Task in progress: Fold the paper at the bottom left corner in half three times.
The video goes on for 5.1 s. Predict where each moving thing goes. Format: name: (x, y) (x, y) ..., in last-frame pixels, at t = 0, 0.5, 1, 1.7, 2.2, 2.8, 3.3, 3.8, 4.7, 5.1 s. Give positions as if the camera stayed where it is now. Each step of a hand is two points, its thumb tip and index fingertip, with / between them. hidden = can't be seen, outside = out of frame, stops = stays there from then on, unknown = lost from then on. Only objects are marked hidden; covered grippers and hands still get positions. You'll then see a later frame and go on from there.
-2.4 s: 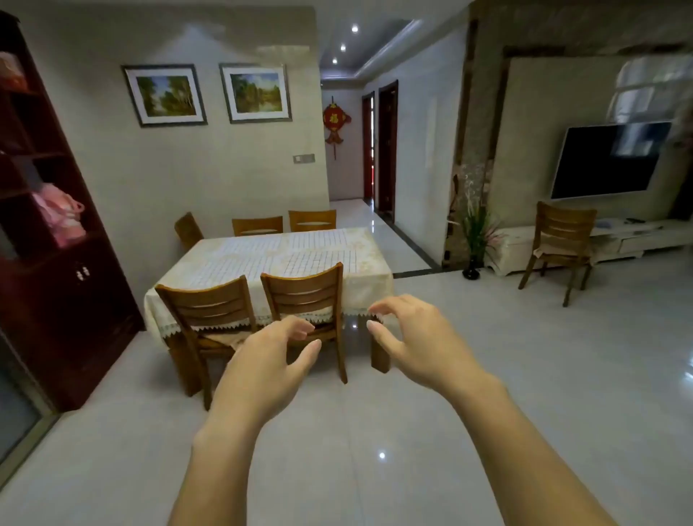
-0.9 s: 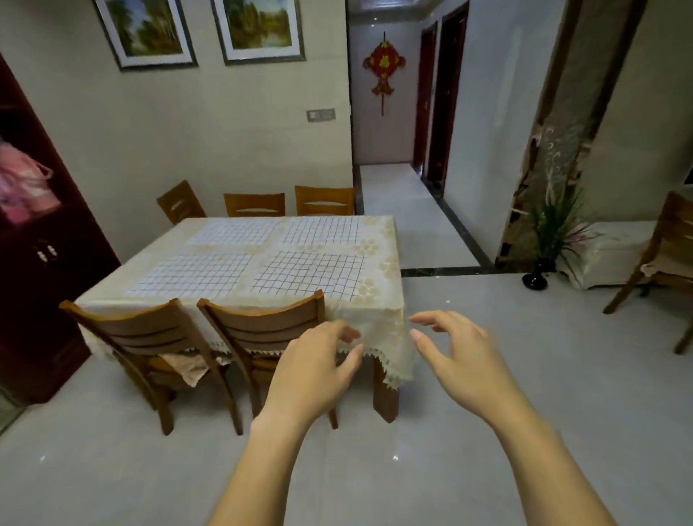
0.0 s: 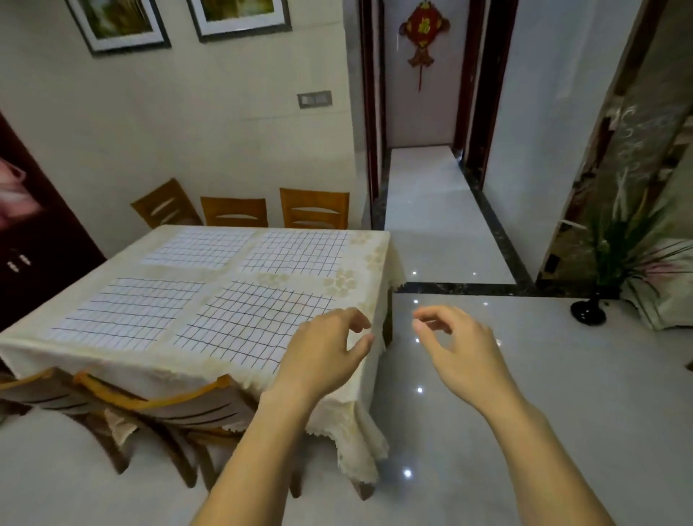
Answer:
white grid-patterned paper sheet: (256, 324) (256, 324) (256, 324) (256, 324) (256, 324) (266, 325) (265, 329) (266, 329) (277, 322) (278, 322)
left hand: (374, 328)/(370, 320) (374, 252)/(367, 251) (376, 204)/(371, 204) (342, 248)/(318, 245) (287, 262)/(266, 263) (258, 309)/(233, 318) (257, 313)/(235, 323) (251, 335)/(229, 350) (253, 349)/(257, 354) (276, 321)/(253, 320)
right hand: (416, 325)/(410, 316) (421, 251)/(416, 245) (404, 202)/(399, 200) (340, 221)/(330, 221) (292, 227)/(282, 227) (272, 300)/(259, 290) (271, 306)/(259, 297) (276, 305)/(270, 287) (289, 285)/(298, 275) (290, 283)/(300, 279)

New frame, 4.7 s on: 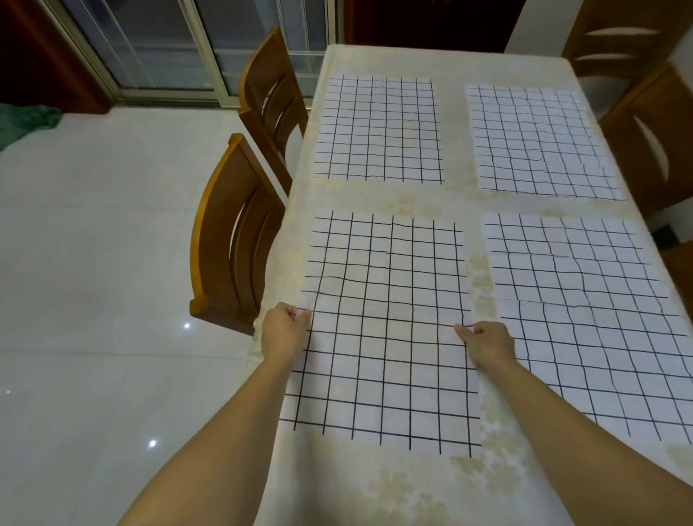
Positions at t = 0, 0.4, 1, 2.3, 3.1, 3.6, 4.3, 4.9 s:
white grid-patterned paper sheet: (384, 322) (384, 326) (389, 343) (403, 352) stops
left hand: (305, 310)/(299, 319) (360, 329)/(353, 291) (420, 360)/(384, 325) (399, 334)/(394, 303) (415, 374)/(404, 297) (412, 391)/(402, 299) stops
right hand: (459, 326)/(480, 341) (457, 327)/(472, 347) (481, 342)/(502, 319) (417, 343)/(427, 312) (512, 349)/(549, 348) (533, 348)/(544, 372) (552, 355)/(542, 354) (515, 342)/(509, 321)

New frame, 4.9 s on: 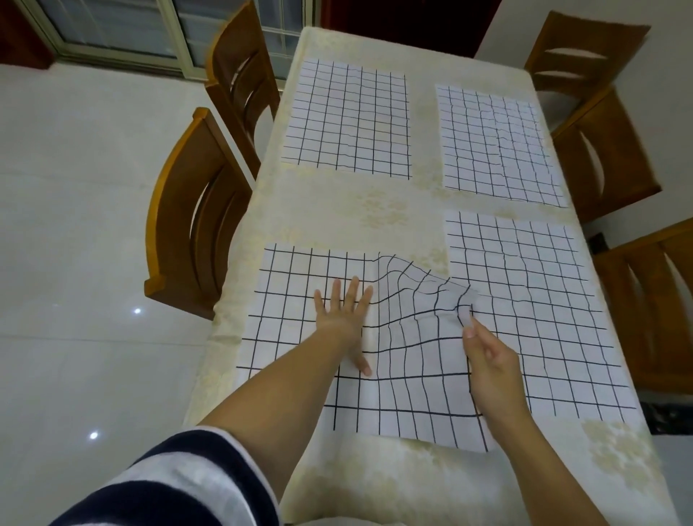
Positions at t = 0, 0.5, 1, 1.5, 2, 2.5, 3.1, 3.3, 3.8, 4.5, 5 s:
white grid-patterned paper sheet: (368, 338) (333, 342) (305, 338) (304, 331) (298, 330) (301, 331) (305, 330) stops
left hand: (369, 374)/(365, 286) (282, 307)/(274, 283) (253, 312)/(248, 284) (245, 308)/(249, 286) (252, 312)/(244, 282) (253, 313)/(252, 287) (266, 317)/(259, 287) (270, 322)/(260, 287) (270, 325)/(263, 290) (275, 330)/(262, 290) (273, 328)/(256, 283)
right hand: (465, 328)/(461, 309) (375, 314)/(377, 281) (267, 318)/(284, 284) (270, 339)/(291, 292) (254, 352)/(267, 301) (338, 316)/(349, 285) (354, 300)/(359, 270) (353, 336)/(361, 301) (356, 413)/(358, 344) (364, 296)/(371, 268) (362, 310)/(383, 305)

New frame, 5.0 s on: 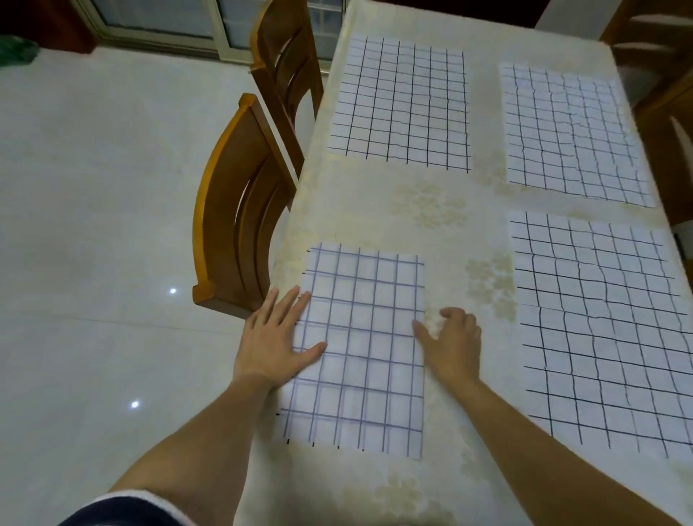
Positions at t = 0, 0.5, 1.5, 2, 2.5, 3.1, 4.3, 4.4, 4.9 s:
white grid-patterned paper sheet: (357, 346) (380, 360) (404, 356) (403, 352) (403, 356) (402, 354) (409, 358) (408, 356) (351, 354)
left hand: (323, 339)/(304, 288) (340, 318)/(342, 288) (360, 284)/(357, 280) (394, 324)/(391, 291) (384, 327)/(379, 289) (400, 366)/(388, 301) (391, 390)/(393, 290) (399, 375)/(395, 287) (306, 295)/(312, 286)
right hand: (418, 323)/(441, 317) (425, 347)/(444, 363) (492, 306)/(490, 299) (405, 334)/(419, 302) (406, 332)/(419, 299) (470, 336)/(505, 331) (489, 335)/(497, 351) (474, 325)/(481, 342) (331, 326)/(330, 324)

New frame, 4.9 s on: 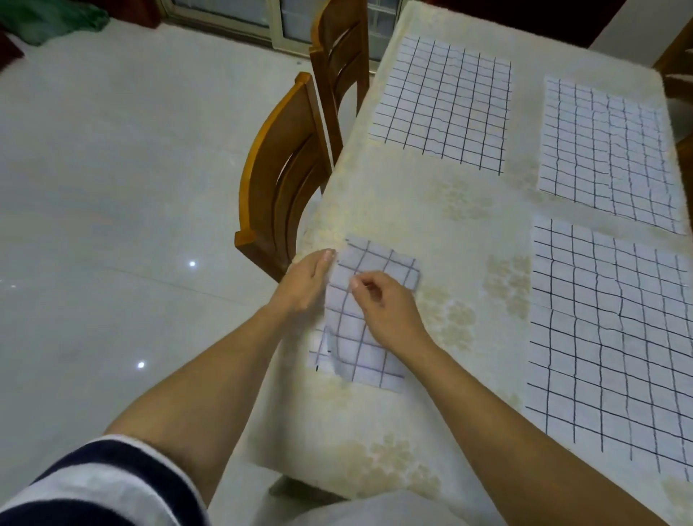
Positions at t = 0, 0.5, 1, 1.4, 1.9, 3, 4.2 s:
white grid-patterned paper sheet: (366, 314) (365, 312) (365, 311) (365, 312) (365, 313) (369, 317) (430, 336)
left hand: (331, 257)/(336, 253) (341, 289)/(336, 251) (341, 288)/(341, 264) (340, 286)/(338, 260) (345, 291)/(341, 254) (348, 289)/(342, 256) (417, 316)/(423, 284)
right hand: (353, 281)/(351, 282) (392, 282)/(407, 255) (381, 248)/(417, 247) (396, 250)/(410, 254) (397, 268)/(401, 250) (406, 318)/(413, 328) (436, 305)/(441, 283)

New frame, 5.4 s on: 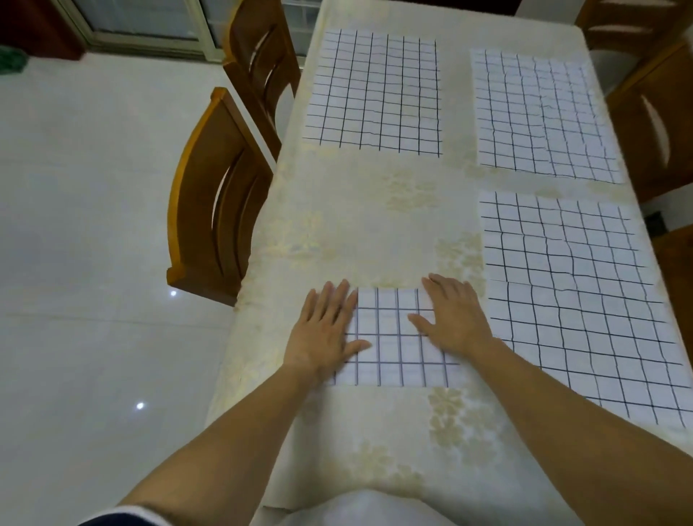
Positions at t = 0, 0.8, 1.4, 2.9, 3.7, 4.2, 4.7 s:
white grid-patterned paper sheet: (395, 336) (394, 335) (378, 336) (352, 334) (384, 367) (388, 365) (382, 361)
left hand: (368, 336)/(353, 288) (390, 381)/(380, 288) (375, 328)/(362, 270) (329, 321)/(329, 288) (379, 316)/(371, 324) (361, 325)/(351, 329) (371, 355)/(372, 324)
right hand: (413, 312)/(427, 277) (443, 323)/(453, 347) (407, 316)/(425, 337) (378, 326)/(397, 311) (395, 332)/(401, 344) (418, 329)/(422, 336) (387, 356)/(388, 326)

